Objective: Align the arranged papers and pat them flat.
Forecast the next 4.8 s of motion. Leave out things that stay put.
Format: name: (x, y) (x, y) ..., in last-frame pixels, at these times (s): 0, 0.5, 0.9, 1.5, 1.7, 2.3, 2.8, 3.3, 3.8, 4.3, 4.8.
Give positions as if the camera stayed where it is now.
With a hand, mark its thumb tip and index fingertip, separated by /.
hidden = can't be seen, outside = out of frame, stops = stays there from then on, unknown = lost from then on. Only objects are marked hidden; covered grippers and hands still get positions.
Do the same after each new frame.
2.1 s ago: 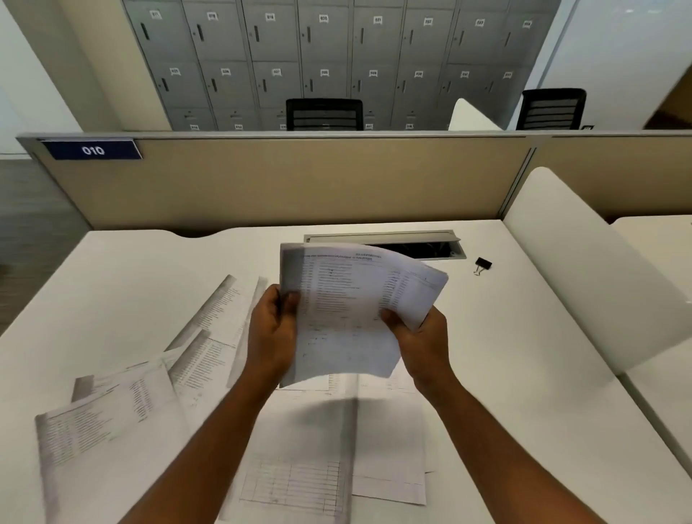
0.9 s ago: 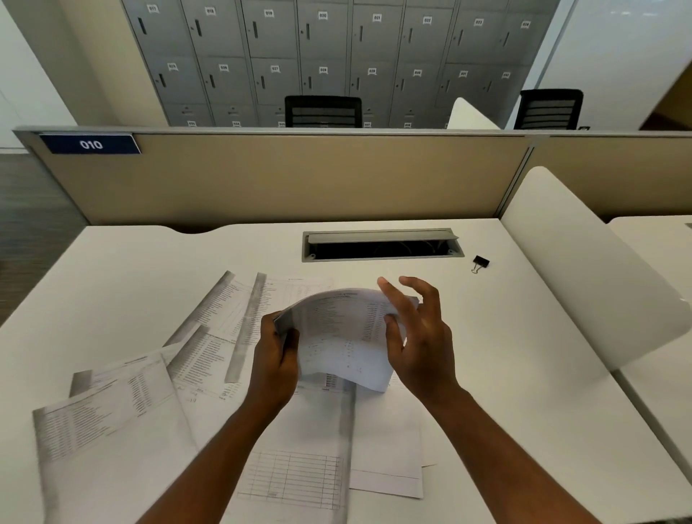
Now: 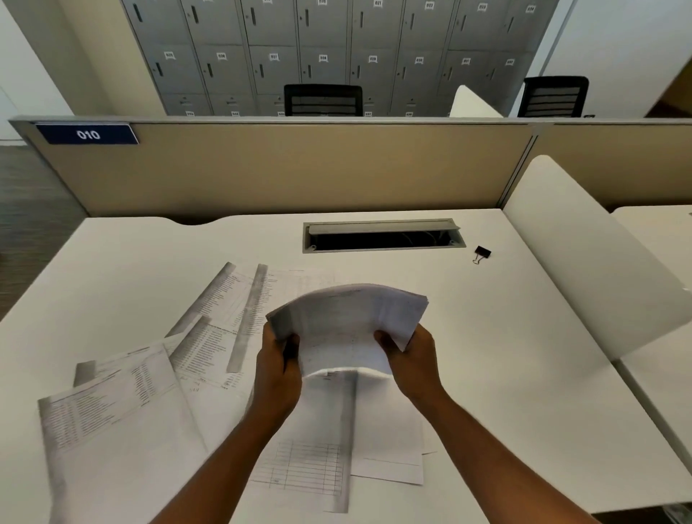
stack of printed papers: (344, 328) (326, 328) (289, 399) (297, 408) (296, 407) (293, 410) (308, 397) (318, 401) (267, 408) (261, 420) (263, 415)
printed list sheet with blank lower half: (387, 421) (387, 421) (387, 421) (372, 382) (362, 376) (405, 363) (425, 344) (331, 379) (266, 397) (251, 403) (248, 398)
printed table sheet with handwritten notes: (270, 294) (270, 294) (270, 294) (270, 294) (270, 294) (270, 294) (270, 294) (270, 294) (270, 294) (260, 280) (289, 271)
printed sheet with diagonal handwriting: hidden hidden (346, 295) (346, 295) (346, 295) (346, 295) (346, 295) (346, 295) (346, 295) (326, 292) (345, 270)
left hand: (294, 338)/(292, 324) (279, 347)/(273, 331) (244, 406)/(240, 389) (252, 413)/(247, 396) (253, 411)/(245, 394) (250, 412)/(246, 397) (269, 401)/(264, 385) (285, 396)/(273, 385) (212, 418)/(203, 406) (203, 429)/(198, 417) (209, 426)/(206, 416)
right hand: (379, 332)/(383, 326) (361, 343)/(369, 333) (376, 403)/(425, 385) (374, 399)/(407, 377) (374, 380)/(404, 360) (435, 377)/(432, 361) (435, 368)/(435, 355) (368, 363)/(365, 381) (331, 334)/(365, 337) (315, 342)/(334, 337) (366, 312)/(368, 309)

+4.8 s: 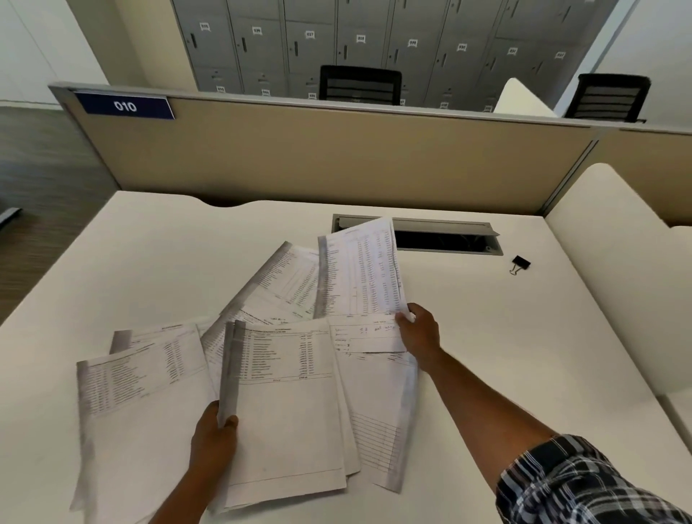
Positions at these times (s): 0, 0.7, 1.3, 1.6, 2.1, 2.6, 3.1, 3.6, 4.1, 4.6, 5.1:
stack of printed papers: (283, 411) (294, 405) (319, 399) (336, 395) (337, 386) (335, 383) (312, 377) (334, 389) (341, 397) (352, 406) (325, 401)
printed list sheet with blank lower half: (283, 411) (294, 405) (319, 399) hidden hidden hidden hidden hidden hidden hidden (331, 399)
printed table sheet with handwritten notes: (359, 292) (430, 266) (422, 265) (355, 381) (346, 384) (365, 355) (435, 347) (392, 366) hidden hidden hidden
printed sheet with diagonal handwriting: (381, 270) (454, 238) (472, 256) (381, 365) (351, 375) (316, 388) (324, 377) (339, 392) (353, 398) (372, 405) (436, 369)
left hand: (229, 418)/(227, 406) (244, 411)/(241, 398) (268, 401)/(265, 391) (274, 382)/(286, 390) (302, 389)/(288, 375) (280, 384)/(275, 371) (260, 386)/(255, 379) (281, 396)/(280, 383) (286, 395)/(279, 386) (296, 400)/(291, 390) (285, 398)/(286, 384)
right hand: (397, 315)/(398, 311) (483, 282)/(477, 282) (474, 299)/(460, 307) (413, 378)/(404, 388) (376, 373)/(388, 360) (405, 353)/(406, 345) (465, 357)/(465, 346) (396, 361)/(381, 360) (388, 385)/(388, 368) (411, 392)/(407, 376) (482, 377)/(474, 361)

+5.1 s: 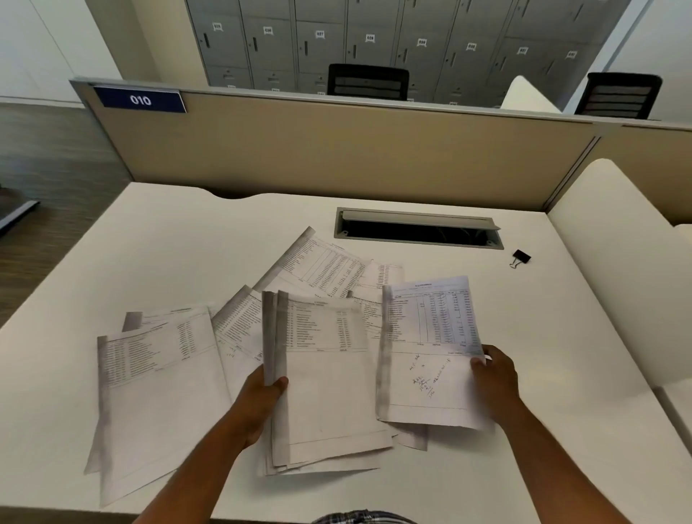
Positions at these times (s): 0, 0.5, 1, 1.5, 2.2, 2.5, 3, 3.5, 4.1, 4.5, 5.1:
stack of printed papers: (324, 380) (336, 357) (344, 364) (362, 311) (353, 327) (350, 330) (354, 321) (354, 321) (355, 328) (374, 320) (337, 316)
printed list sheet with blank lower half: (330, 378) (338, 354) (346, 363) hidden hidden hidden hidden hidden hidden hidden hidden
printed sheet with diagonal handwriting: (432, 354) (417, 349) hidden hidden hidden hidden hidden hidden hidden hidden hidden
left hand: (286, 375)/(288, 363) (297, 358)/(294, 346) (299, 354)/(280, 342) (297, 318)/(292, 305) (302, 323)/(292, 306) (295, 320)/(287, 305) (306, 314)/(299, 298) (312, 324)/(300, 305) (320, 333)/(300, 307) (305, 343)/(262, 320) (270, 330)/(266, 311)
right hand: (478, 364)/(471, 350) (420, 361)/(413, 347) (380, 338)/(379, 331) (390, 329)/(417, 296) (384, 329)/(410, 305) (383, 332)/(411, 304) (380, 331)/(399, 310) (372, 334)/(400, 304) (378, 339)/(392, 319) (401, 325)/(409, 314) (433, 308)/(439, 291)

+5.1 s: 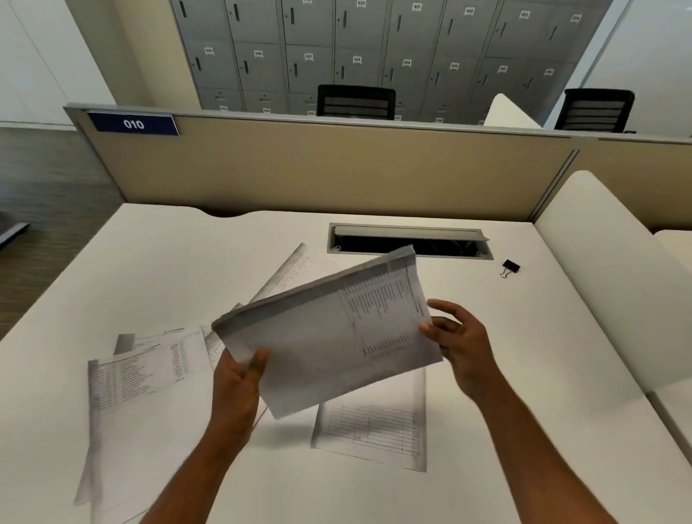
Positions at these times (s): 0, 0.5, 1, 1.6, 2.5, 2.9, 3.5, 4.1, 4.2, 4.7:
stack of printed papers: (330, 333) (341, 357) (341, 358) (356, 333) (343, 335) (331, 331) (277, 396) (267, 390) (262, 392) (242, 403)
printed sheet with empty grid: (372, 411) (372, 411) (372, 411) (372, 411) (372, 411) (372, 411) (372, 411) (320, 336) (310, 333) (270, 330)
printed sheet with number columns: (378, 292) (378, 292) (378, 292) (378, 292) (378, 292) (378, 292) (378, 292) (378, 292) (378, 292) (371, 274)
left hand: (263, 349)/(259, 330) (283, 377)/(275, 361) (279, 371)/(265, 353) (285, 376)/(261, 364) (296, 342)/(289, 318) (285, 353)/(284, 346) (231, 399)/(230, 385) (222, 392)/(218, 375) (215, 394)/(211, 378) (193, 399)/(190, 385)
right hand: (424, 321)/(429, 305) (387, 369)/(400, 349) (393, 369)/(401, 354) (384, 346)/(396, 330) (372, 341)/(387, 322) (359, 348)/(374, 333) (379, 389)/(417, 364) (354, 351)/(397, 348) (352, 351)/(395, 347) (370, 354)/(381, 347)

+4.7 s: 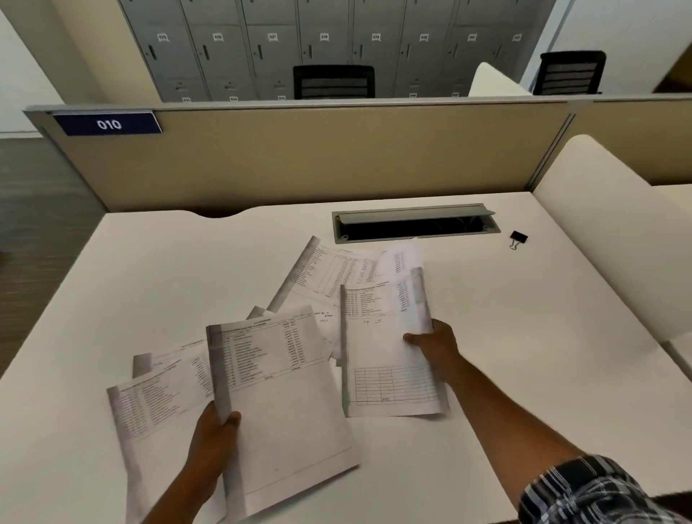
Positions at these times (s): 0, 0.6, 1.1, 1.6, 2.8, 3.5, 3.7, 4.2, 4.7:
stack of printed papers: (281, 408) (314, 403) (355, 396) (416, 378) (412, 341) (410, 329) (409, 326) (414, 332) (406, 336)
printed sheet with empty grid: (389, 346) (455, 351) (466, 392) (516, 384) (562, 357) hidden hidden hidden hidden
printed sheet with number columns: (398, 261) (431, 278) (385, 294) (396, 287) hidden hidden hidden hidden hidden
left hand: (232, 413)/(223, 398) (265, 402)/(261, 386) (322, 387)/(317, 372) (386, 370)/(367, 358) (366, 336)/(355, 318) (362, 330)/(351, 315) (359, 328)/(350, 310) (358, 317)/(341, 291) (325, 346)/(328, 337)
right hand: (403, 342)/(411, 333) (486, 361)/(484, 352) (458, 381)/(450, 367) (446, 359)/(447, 346) (438, 331)/(451, 309) (456, 308)/(452, 276) (457, 304)/(451, 275) (453, 296)/(451, 298) (462, 335)/(470, 328)

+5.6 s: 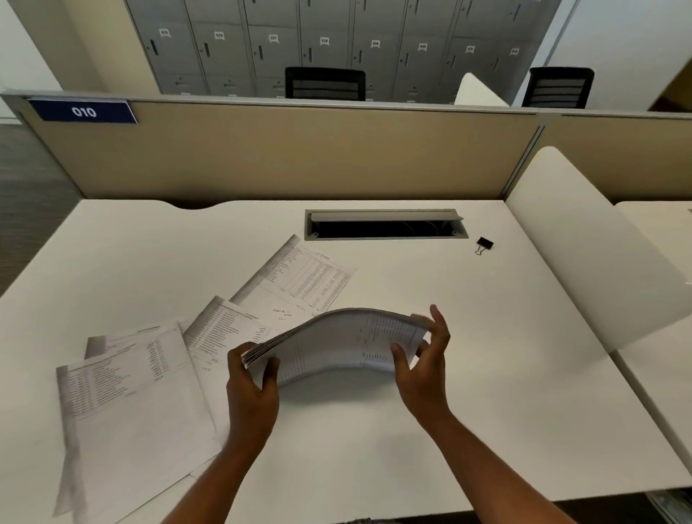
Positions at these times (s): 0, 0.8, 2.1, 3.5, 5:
stack of printed papers: (337, 344) (339, 346) (351, 308) (363, 345) (382, 330)
printed sheet with empty grid: hidden hidden (351, 311) (363, 345) (382, 330)
printed list sheet with gray margin: (218, 346) (218, 346) (218, 346) (218, 346) (268, 318)
left hand: (278, 361)/(259, 342) (277, 363)/(267, 347) (296, 309)/(297, 297) (217, 340)/(191, 312) (272, 280)/(257, 285)
right hand: (396, 347)/(426, 309) (394, 342)/(399, 330) (389, 316)/(397, 299) (384, 362)/(390, 351) (398, 349)/(404, 338)

